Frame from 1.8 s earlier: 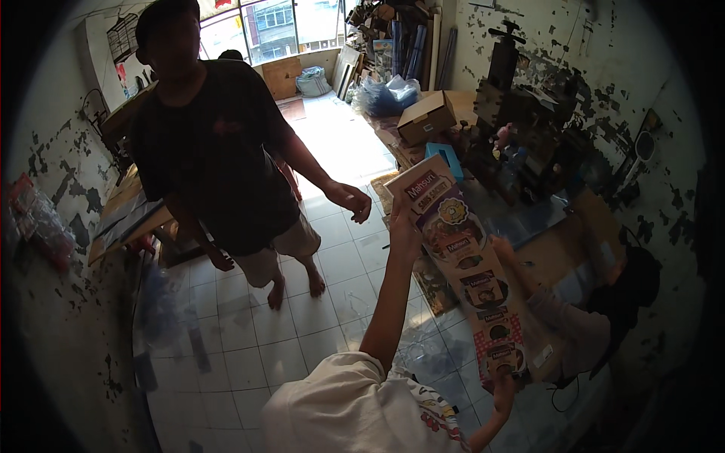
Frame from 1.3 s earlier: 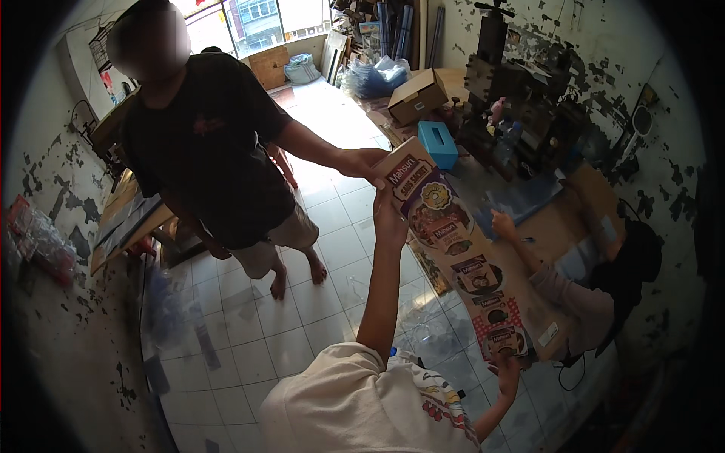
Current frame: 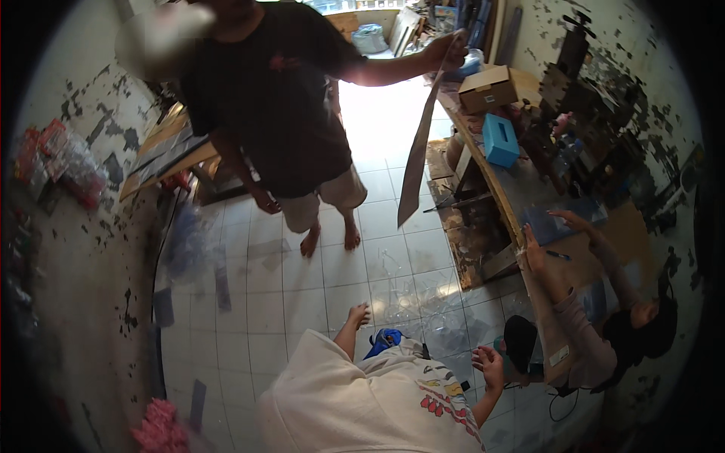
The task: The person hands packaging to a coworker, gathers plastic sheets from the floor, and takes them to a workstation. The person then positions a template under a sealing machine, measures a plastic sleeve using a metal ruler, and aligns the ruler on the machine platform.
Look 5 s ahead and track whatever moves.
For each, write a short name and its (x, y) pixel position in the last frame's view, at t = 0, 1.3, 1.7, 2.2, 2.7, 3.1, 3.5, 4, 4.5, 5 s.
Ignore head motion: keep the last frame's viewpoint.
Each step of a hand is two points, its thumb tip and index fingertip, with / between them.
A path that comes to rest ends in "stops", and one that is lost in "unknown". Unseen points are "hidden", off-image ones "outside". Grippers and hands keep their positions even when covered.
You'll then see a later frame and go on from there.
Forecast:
left hand: (366, 299)/(369, 304) (265, 428)/(271, 428) (229, 433)/(235, 433) (195, 397)/(198, 394) (153, 360)/(157, 361) (130, 325)/(132, 328) (134, 290)/(136, 292) (159, 258)/(158, 257) (168, 249)/(162, 248) (165, 242)/(163, 242)
right hand: (481, 345)/(478, 344) (284, 379)/(292, 380) (287, 370)/(297, 373) (232, 334)/(235, 336) (172, 301)/(176, 303) (179, 335)/(183, 338) (177, 286)/(180, 291) (188, 266)/(192, 266) (192, 252)/(201, 241) (181, 252)/(182, 243)

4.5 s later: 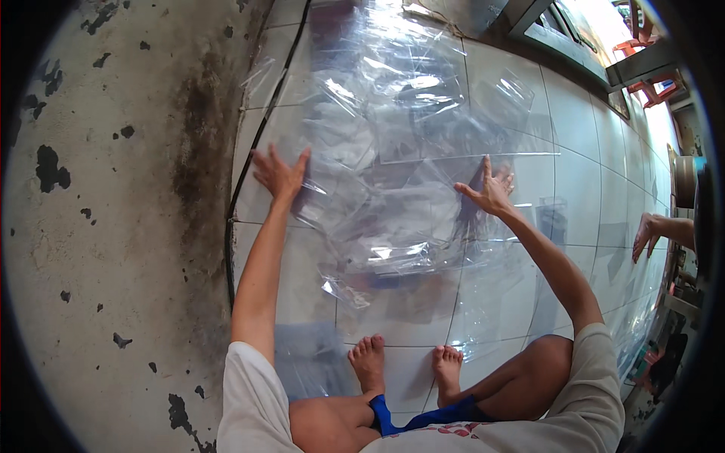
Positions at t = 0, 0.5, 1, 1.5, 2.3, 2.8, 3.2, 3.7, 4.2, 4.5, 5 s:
narrow clear plastic strip: hidden hidden (461, 296) (461, 296) (517, 319) (567, 330) (596, 290) (577, 311) (551, 298) stops
left hand: (312, 148)/(270, 139) (318, 121)/(288, 119) (401, 199)/(358, 163) (453, 309)/(491, 290) (518, 283)/(507, 280) (626, 271)/(622, 232) (622, 268)/(620, 234) (623, 244)/(608, 190) (554, 240)/(553, 224) (579, 268)/(583, 256) (604, 257)/(609, 231)
right hand: (457, 185)/(490, 154) (423, 183)/(429, 148) (465, 242)/(470, 220) (550, 280)/(565, 281) (552, 333)/(552, 331) (554, 381)/(550, 378) (585, 326)/(604, 306) (586, 347)/(585, 346) (546, 355)/(546, 355) (571, 343)/(584, 333) (537, 323)/(535, 320)

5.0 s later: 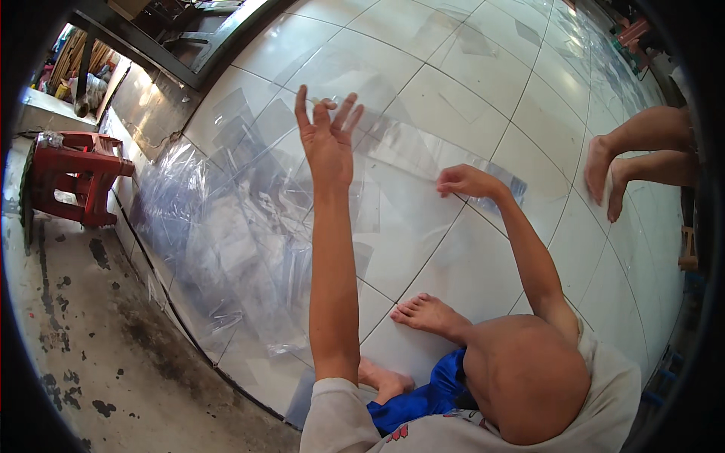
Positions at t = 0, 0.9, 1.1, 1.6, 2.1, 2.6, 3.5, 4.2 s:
left hand: (323, 102)/(307, 82) (236, 339)/(212, 334) (216, 317)/(207, 334) (232, 307)/(225, 313) unknown
right hand: (442, 191)/(442, 189) (320, 191)/(320, 183) (299, 218)/(313, 185) (292, 200)/(294, 177) unknown

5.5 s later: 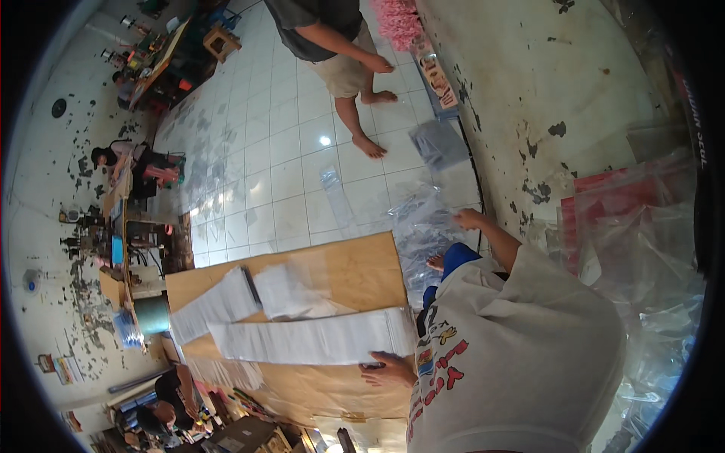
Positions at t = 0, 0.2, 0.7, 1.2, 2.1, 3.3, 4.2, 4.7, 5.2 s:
left hand: (371, 350)/(361, 361) (371, 350)/(363, 361) (369, 350)/(361, 360) (372, 348)/(363, 358) (380, 334)/(355, 347) (381, 331)/(366, 332) (377, 331)/(370, 334) stops
right hand: (450, 214)/(457, 218) (469, 213)/(474, 218) (447, 126)/(450, 102) (445, 170)/(445, 168) (364, 325)/(357, 303) (362, 324)/(357, 301) (363, 322)/(358, 302) (364, 322)/(357, 301) (366, 316)/(357, 298)

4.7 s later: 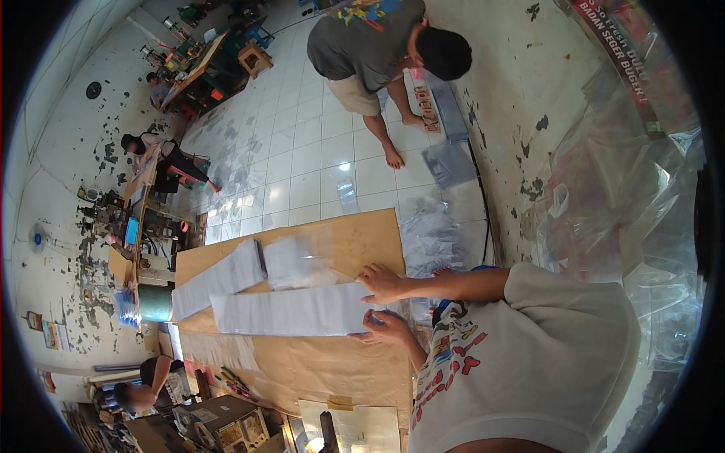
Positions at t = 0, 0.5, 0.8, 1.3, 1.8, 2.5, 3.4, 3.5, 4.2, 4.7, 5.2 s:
left hand: (373, 308)/(369, 311) (373, 308)/(370, 311) (372, 308)/(368, 311) (373, 311)/(366, 316) (379, 306)/(361, 314) (363, 370)/(353, 368) (370, 439)/(361, 444) (371, 442)/(363, 446) (373, 437)/(366, 439) (399, 420)/(388, 418) (419, 425)/(412, 421)
right hand: (364, 297)/(359, 276) (366, 290)/(359, 273) (381, 248)/(380, 239) (383, 273)/(380, 266) (384, 282)/(381, 269) (380, 280)/(373, 261) (379, 287)/(377, 273) (379, 288)/(378, 274) (383, 284)/(380, 276) (376, 418)/(371, 418) (375, 415)/(372, 411)

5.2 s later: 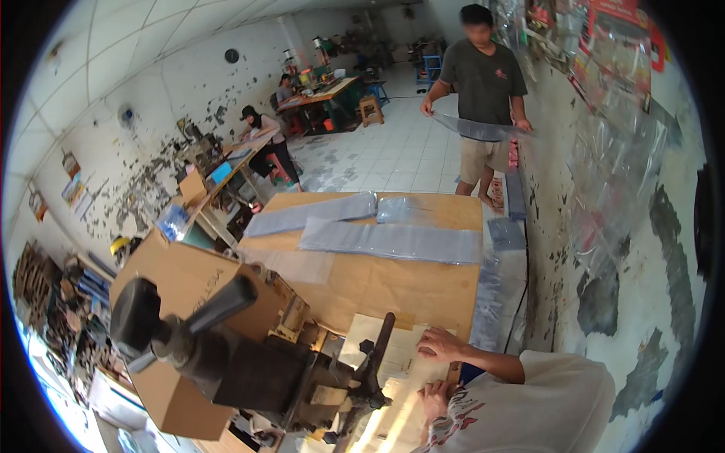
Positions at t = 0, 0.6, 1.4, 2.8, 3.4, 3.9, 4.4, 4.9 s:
long wide clear plastic sleeve: (476, 129) (476, 129) (390, 286) (392, 283) (404, 291) (426, 257) (526, 184) (425, 291)
left hand: (456, 384)/(449, 379) (459, 380)/(453, 380) (458, 380)/(453, 380) (445, 306)/(453, 300) (469, 312)/(475, 310) (470, 324)/(471, 316) (496, 312)/(495, 293) (452, 341)/(449, 333)
right hand: (422, 351)/(421, 346) (427, 345)/(427, 341) (460, 280)/(464, 267) (464, 280)/(467, 267) (471, 272)/(477, 266) (464, 219)/(463, 213) (451, 140)/(414, 113) (373, 231)/(369, 228)

